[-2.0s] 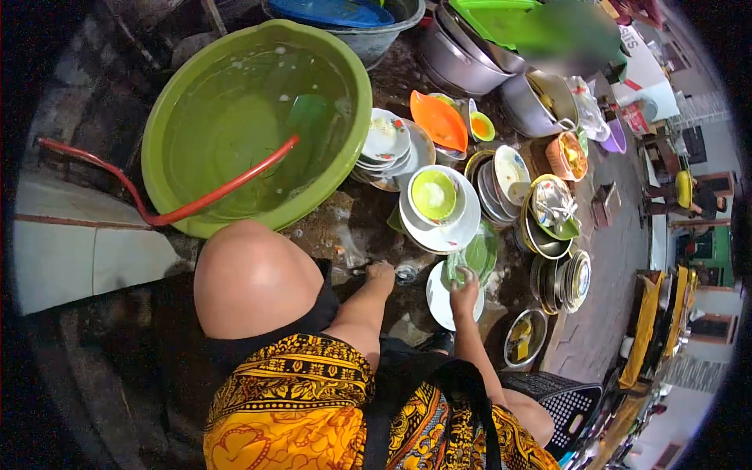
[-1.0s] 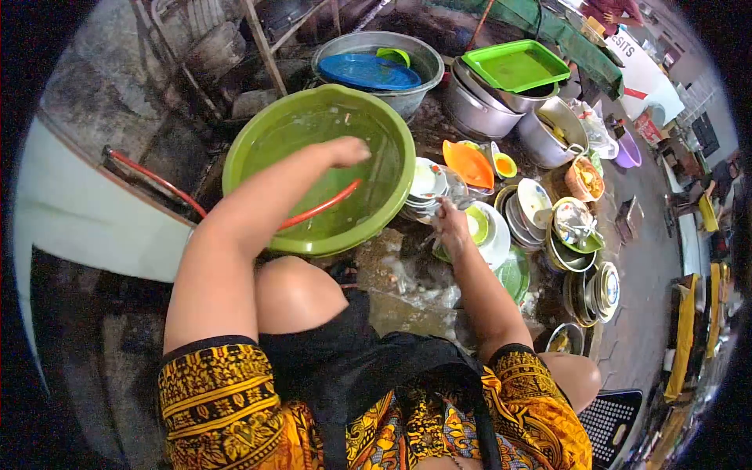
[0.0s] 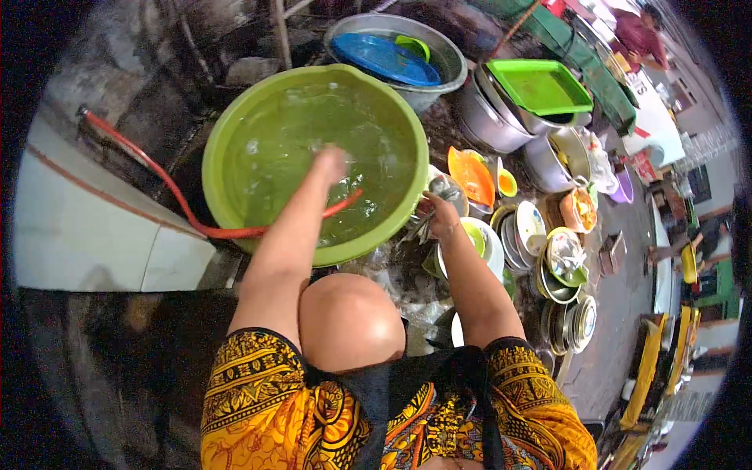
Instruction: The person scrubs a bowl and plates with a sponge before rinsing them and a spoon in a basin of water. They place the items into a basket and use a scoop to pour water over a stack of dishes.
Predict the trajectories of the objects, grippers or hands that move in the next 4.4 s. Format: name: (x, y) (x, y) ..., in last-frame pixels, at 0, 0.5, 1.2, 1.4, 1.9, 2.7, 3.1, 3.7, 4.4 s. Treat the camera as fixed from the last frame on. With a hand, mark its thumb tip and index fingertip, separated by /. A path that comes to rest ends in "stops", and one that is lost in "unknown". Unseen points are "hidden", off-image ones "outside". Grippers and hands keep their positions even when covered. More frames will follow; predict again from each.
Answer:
left hand: (332, 148)/(339, 153) (347, 137)/(344, 142) (445, 151)/(435, 148) (425, 160)/(417, 158) (350, 138)/(348, 140) (345, 144)/(343, 149) (451, 160)/(453, 170) (411, 138)/(420, 153) (388, 136)/(397, 147)
right hand: (430, 191)/(422, 193) (433, 191)/(429, 200) (393, 148)/(391, 145) (383, 166)/(383, 161) (412, 162)/(419, 151) (419, 217)/(418, 213) (421, 215)/(420, 209) (451, 197)/(451, 199) (447, 188)/(450, 179)

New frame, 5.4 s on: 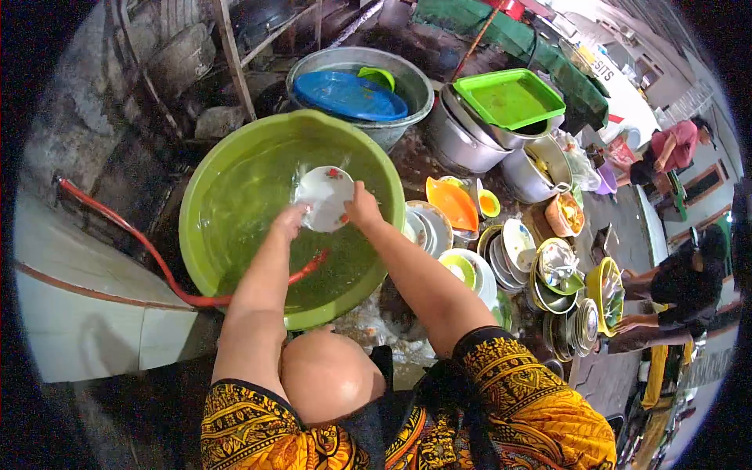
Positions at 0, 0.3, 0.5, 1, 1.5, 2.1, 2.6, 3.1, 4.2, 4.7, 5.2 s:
white bowl with red flowers: (325, 199) (305, 208) (308, 212) (312, 214) hidden hidden hidden hidden hidden hidden hidden
white ceramic bowl: (412, 230) (412, 230) (412, 230) (415, 234) (424, 226) (434, 193) (352, 220) (323, 216) hidden hidden hidden
small lime green bowl: hidden hidden hidden hidden hidden (413, 237) (413, 237) (406, 233) (415, 181) (314, 211) hidden
left hand: (315, 201)/(313, 202) (291, 204)/(287, 205) (288, 209)/(284, 211) (293, 209)/(299, 216) (341, 186)/(350, 198) (342, 175)/(352, 186) (318, 202)/(326, 210) (300, 202)/(295, 209) (342, 172)/(347, 179) (302, 204)/(296, 201) (343, 184)/(354, 197)
right hand: (342, 197)/(352, 189) (336, 205)/(343, 205) (406, 185)/(395, 194) (386, 266)/(392, 252) (422, 232)/(423, 230) (430, 200)/(433, 198) (338, 242)/(332, 239) (407, 247)/(413, 239) (425, 197)/(434, 182) (406, 240)/(413, 229) (400, 261)/(400, 255)

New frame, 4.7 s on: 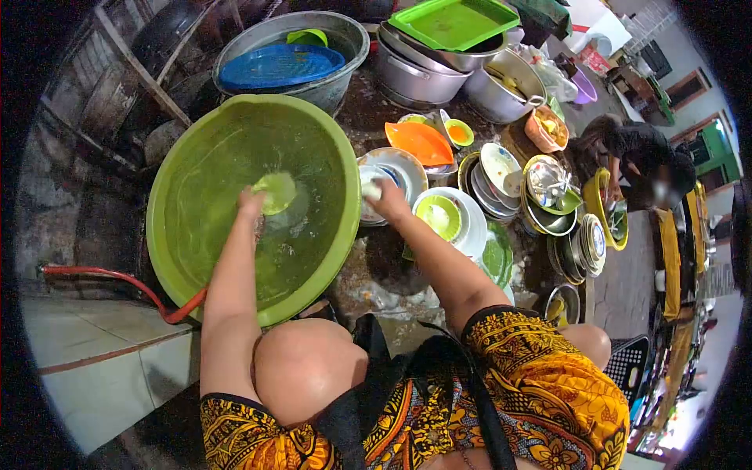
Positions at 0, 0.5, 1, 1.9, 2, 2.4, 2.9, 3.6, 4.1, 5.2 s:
white ceramic bowl: (374, 192) (377, 188) (383, 164) (298, 208) (294, 203) (296, 213) hidden hidden hidden hidden
white bowl with pink roses: hidden hidden (373, 198) (373, 198) (373, 198) (376, 188) (393, 152) (292, 182) (306, 161) (269, 163)
left hand: (261, 190)/(255, 189) (288, 158)/(304, 167) (305, 135)/(311, 137) (266, 199)/(265, 203) (258, 198)/(259, 199) (274, 198)/(270, 196) (285, 200)/(278, 195) (268, 188)/(272, 190) (287, 158)/(289, 149) (252, 164)/(244, 152)
right hand: (371, 194)/(376, 181) (373, 218)/(371, 211) (397, 159)/(399, 161) (351, 159)/(346, 150) (379, 173)/(384, 163) (371, 221)/(369, 213) (403, 161)/(406, 162) (293, 216)/(290, 214) (371, 196)/(378, 183) (387, 182)/(394, 178)

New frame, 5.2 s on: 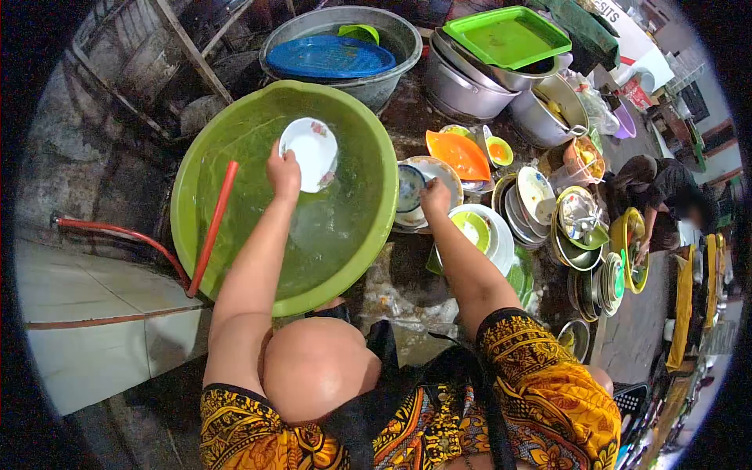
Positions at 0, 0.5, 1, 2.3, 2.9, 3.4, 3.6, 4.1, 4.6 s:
white bowl with pink roses: (308, 154) (319, 160) (373, 137) hidden hidden hidden hidden hidden hidden
small blue-patterned dish: (408, 188) (423, 161) (415, 158) (314, 192) (327, 192) (327, 207) (325, 203) (332, 203) (332, 203)
white bowl with blue ring: hidden (414, 205) (414, 205) (414, 205) (413, 196) (411, 194) (415, 193) (419, 190) (431, 153)
left hand: (290, 152)/(283, 139) (300, 157)/(299, 147) (348, 131)/(345, 116) (282, 183)/(286, 181) (315, 187)/(304, 178) (303, 199)/(296, 190) (294, 192)/(289, 189) (298, 183)/(293, 183) (310, 172)/(311, 174)
right hand: (423, 191)/(430, 187) (450, 165)/(452, 161) (412, 172)/(412, 171) (419, 181)/(426, 173) (405, 221)/(407, 213) (408, 200)/(429, 187) (416, 195)/(426, 183) (438, 191)/(439, 192) (458, 158)/(459, 148)

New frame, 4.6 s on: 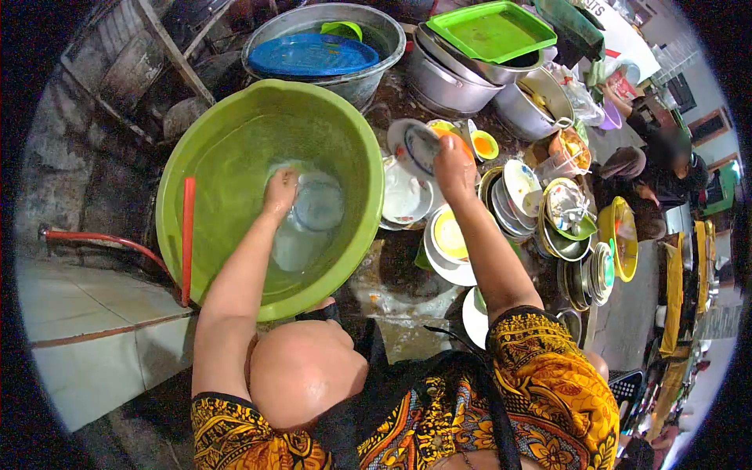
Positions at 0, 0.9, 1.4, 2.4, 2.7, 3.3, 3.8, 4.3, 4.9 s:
white bowl with blue ring: (417, 148) (286, 194) (304, 188) hidden hidden hidden hidden hidden hidden
white floral-rimmed bowl: (401, 193) (401, 193) (401, 193) (408, 170) (404, 122) (296, 186) (307, 206) (309, 227) (289, 208)
metal spoon: hidden hidden hidden hidden hidden hidden (415, 156) (317, 163) hidden
left hand: (294, 172)/(295, 174) (272, 186)/(274, 181) (280, 190)/(280, 183) (377, 129)/(381, 131) (331, 139)/(336, 138) (284, 186)/(282, 178) (293, 203)/(288, 193) (287, 219)/(284, 202) (268, 208)/(267, 187)
right hand: (444, 152)/(444, 143) (315, 196)/(320, 188) (342, 158)/(340, 144) (424, 161)/(425, 155) (430, 138)/(439, 132) (410, 187)/(418, 178) (413, 176)/(417, 174) (320, 188)/(320, 187) (317, 194)/(323, 193)

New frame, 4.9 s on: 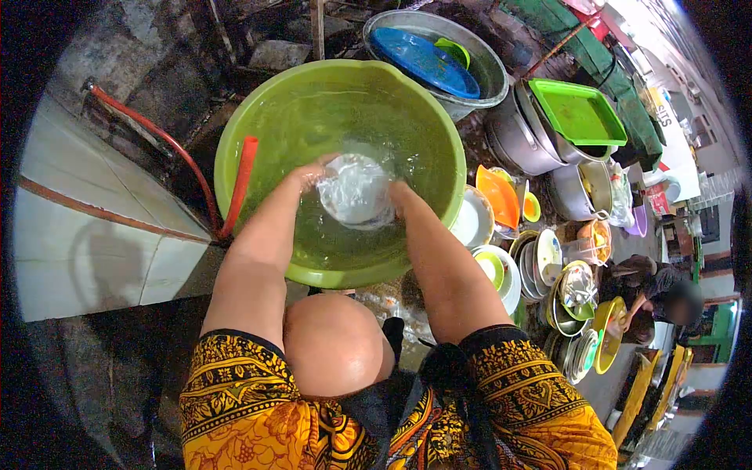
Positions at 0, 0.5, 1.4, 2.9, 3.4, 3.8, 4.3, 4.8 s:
white bowl with blue ring: hidden (352, 187) (375, 174) (361, 146) (359, 152) (360, 171) (411, 142) (629, 297)
white floral-rimmed bowl: (354, 188) (351, 157) (343, 155) hidden hidden hidden hidden hidden
left hand: (338, 178)/(341, 159) (344, 163)/(340, 168) (332, 153)/(333, 157) (328, 208)/(328, 187) (334, 206)/(336, 185) (338, 208)/(340, 188) (351, 208)/(351, 188) (360, 203)/(358, 183)
right hand: (384, 187)/(388, 189) (371, 173)/(378, 161) (387, 173)/(393, 158) (371, 165)/(373, 159) (373, 165)/(385, 148) (377, 178)/(386, 168) (430, 160)/(446, 141) (632, 311)/(645, 294)

